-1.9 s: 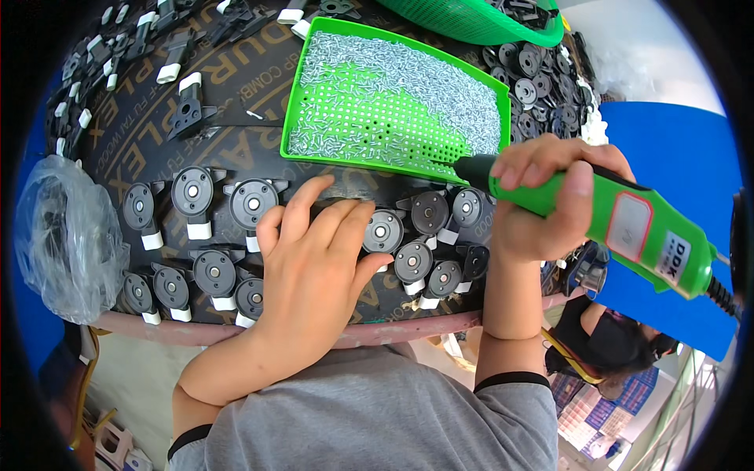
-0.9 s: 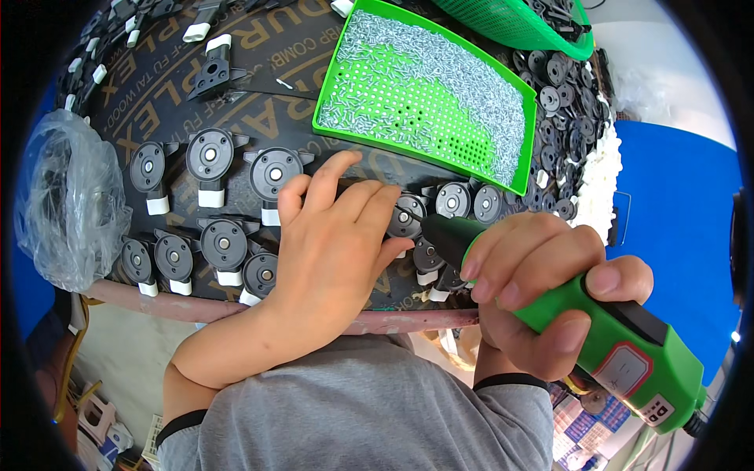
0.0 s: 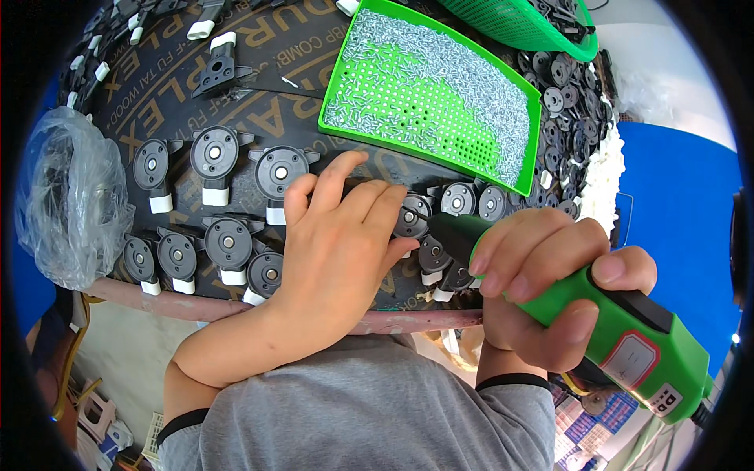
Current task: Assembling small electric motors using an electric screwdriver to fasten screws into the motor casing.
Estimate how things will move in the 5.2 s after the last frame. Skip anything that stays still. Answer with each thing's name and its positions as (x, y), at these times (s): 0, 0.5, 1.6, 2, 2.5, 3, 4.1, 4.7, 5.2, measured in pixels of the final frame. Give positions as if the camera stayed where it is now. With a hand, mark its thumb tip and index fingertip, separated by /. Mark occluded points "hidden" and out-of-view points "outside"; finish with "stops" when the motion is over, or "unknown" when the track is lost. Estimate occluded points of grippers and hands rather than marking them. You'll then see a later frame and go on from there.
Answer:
green electric screwdriver: (583, 312) (579, 309) (620, 196) (630, 237) (576, 329) (575, 311) (627, 200) (617, 198) (597, 364)
round black motor casing with white tab: (411, 217) (411, 217) (402, 203) (403, 203) (410, 202) (411, 199) (427, 205) stops
round black motor casing with white tab: hidden hidden hidden hidden hidden hidden (335, 237) (358, 233) (371, 233)
left hand: (398, 245)/(401, 191) (394, 245)/(401, 191) (390, 233)/(385, 173) (392, 231)/(387, 173) (399, 232)/(396, 177) (398, 230)/(397, 176) (329, 260)/(324, 226) (337, 265)/(339, 228) (352, 258)/(360, 214)
right hand: (579, 344)/(619, 266) (577, 349)/(611, 268) (608, 145)/(621, 130) (647, 218)/(661, 178) (562, 361)/(610, 288) (571, 293)/(586, 239) (613, 153)/(625, 129) (601, 149)/(614, 121) (637, 405)/(676, 351)

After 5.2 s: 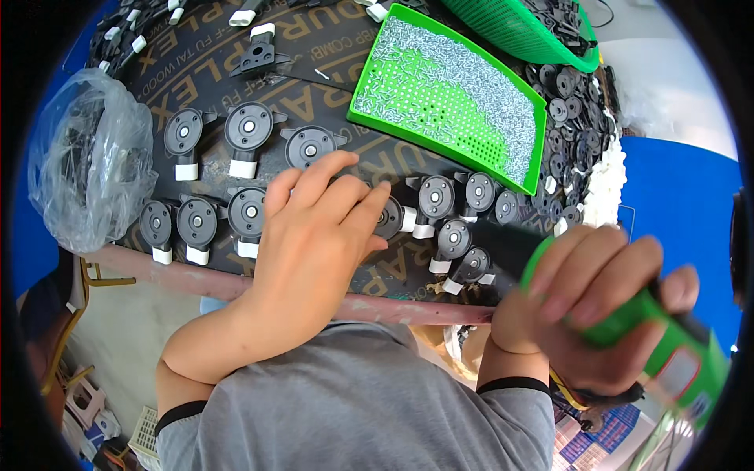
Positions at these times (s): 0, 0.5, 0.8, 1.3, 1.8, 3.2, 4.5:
green electric screwdriver: (607, 309) (550, 325) (557, 312) (624, 197) (614, 186) (622, 201) (576, 310)
round black motor casing with white tab: (386, 217) (381, 216) (382, 216) (414, 223) (419, 219) (423, 219) (425, 217)
left hand: (367, 241)/(377, 197) (370, 242)/(382, 192) (368, 240)/(380, 189) (397, 251)/(409, 202) (407, 246)/(411, 195) (410, 250)/(417, 194) (411, 244)/(419, 192)
right hand: (652, 349)/(678, 281) (514, 364)/(570, 281) (518, 303)/(546, 243) (625, 159)/(635, 141) (590, 143)/(598, 120) (624, 174)/(630, 149) (535, 356)/(583, 296)

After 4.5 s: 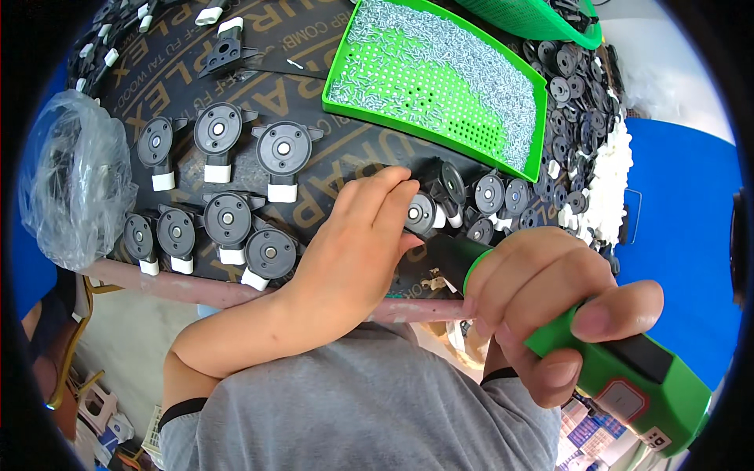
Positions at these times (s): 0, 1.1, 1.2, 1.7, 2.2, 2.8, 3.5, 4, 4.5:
green electric screwdriver: (583, 341) (646, 320) (669, 265) (631, 155) (649, 253) (547, 347) (625, 307) (627, 153) (575, 339)
round black motor casing with white tab: (271, 253) (271, 253) (283, 250) (341, 233) (377, 228) stops
left hand: (406, 240)/(412, 185) (377, 284)/(397, 205) (295, 290)/(310, 232) (335, 264)/(342, 217) (380, 259)/(372, 194) (377, 256)/(375, 196) (382, 261)/(377, 201) (380, 261)/(371, 192) (377, 261)/(370, 196)
right hand: (531, 390)/(593, 326) (693, 343)/(710, 284) (704, 237)/(701, 184) (603, 103)/(612, 88) (691, 258)/(695, 189) (527, 415)/(590, 328) (685, 346)/(708, 266) (616, 96)/(620, 90) (620, 428)/(670, 342)

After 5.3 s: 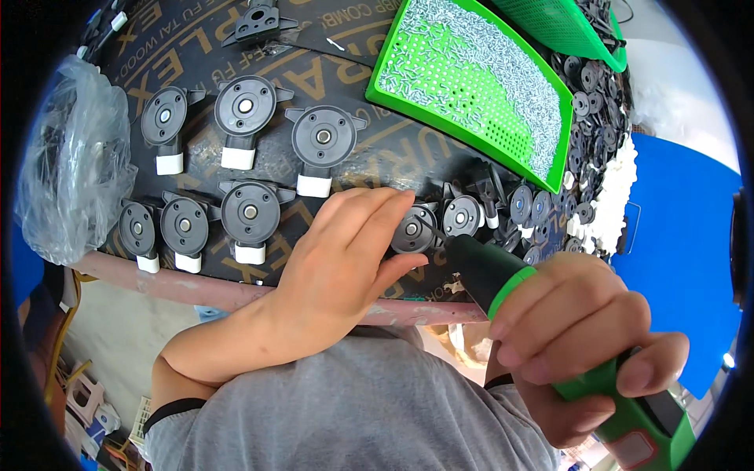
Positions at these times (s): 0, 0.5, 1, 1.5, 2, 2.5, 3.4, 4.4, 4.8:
green electric screwdriver: (577, 359) (566, 365) (567, 362) (574, 354) (584, 336) (652, 190) (647, 184) (573, 375) (597, 388)
right hand: (566, 449)/(644, 384) (529, 455)/(614, 401) (540, 444)/(616, 389) (559, 433)/(626, 369) (555, 412)/(613, 337) (657, 152)/(660, 143) (651, 151)/(658, 140) (548, 423)/(599, 373) (565, 408)/(613, 348)

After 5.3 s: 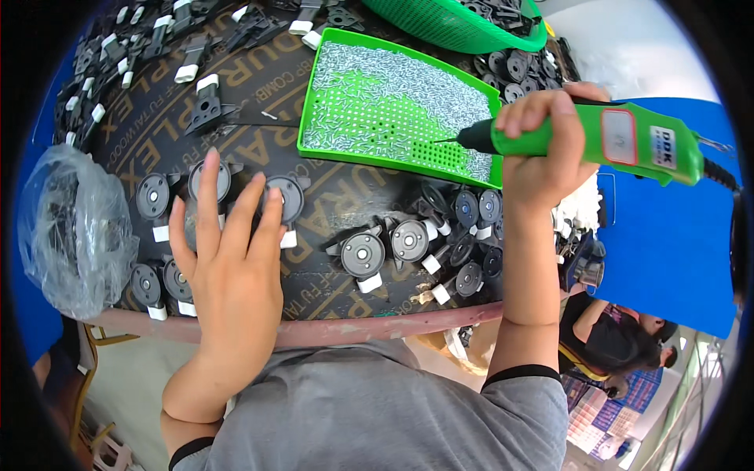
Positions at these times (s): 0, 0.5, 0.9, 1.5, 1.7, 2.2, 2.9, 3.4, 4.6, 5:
green electric screwdriver: (586, 133) (572, 138) (540, 299) (515, 281) (534, 290) (574, 135) (501, 309) (487, 282) (531, 325) (496, 333)
round black motor casing with white tab: (283, 198) (364, 240) (363, 240) (363, 241) (365, 243) (363, 242) (365, 239) stops
left hand: (273, 235)/(271, 198) (354, 268)/(354, 223) (358, 266)/(361, 215) (360, 266)/(359, 217) (363, 268)/(357, 218) (368, 270)/(355, 214) (367, 265)/(353, 216) (368, 265)/(354, 215) (370, 265)/(361, 208) unknown
right hand: (562, 100)/(572, 79) (548, 104)/(558, 79) (582, 346)/(612, 266) (475, 317)/(517, 259) (545, 324)/(582, 255) (545, 96)/(555, 76) (489, 357)/(540, 286) (470, 313)/(497, 217) (567, 389)/(605, 320) (473, 376)/(523, 312)

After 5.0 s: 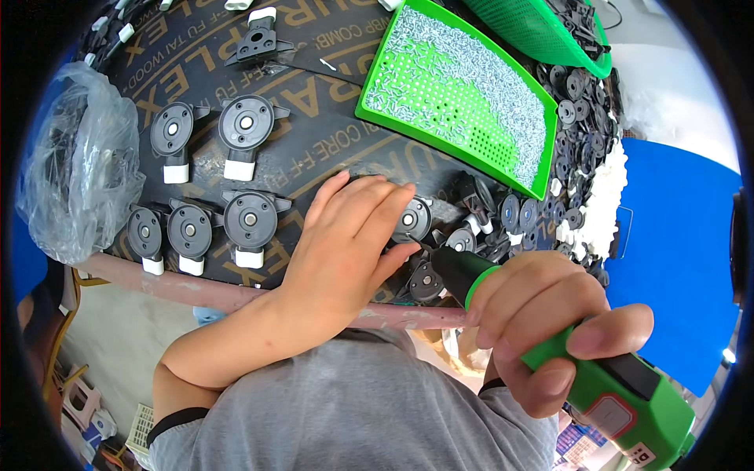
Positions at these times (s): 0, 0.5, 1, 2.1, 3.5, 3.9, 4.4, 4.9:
green electric screwdriver: (568, 351) (585, 360) (645, 187) (577, 368) (663, 284) (660, 289) (670, 245) (636, 172)
round black motor casing with white tab: (250, 219) (250, 219) (257, 220) (376, 232) (362, 228) stops
right hand: (539, 390)/(595, 335) (532, 395)/(601, 345) (633, 142)/(643, 130) (551, 412)/(610, 355) (660, 298)/(668, 246) (645, 303)/(660, 251) (662, 208)/(664, 164) (597, 118)/(612, 100)

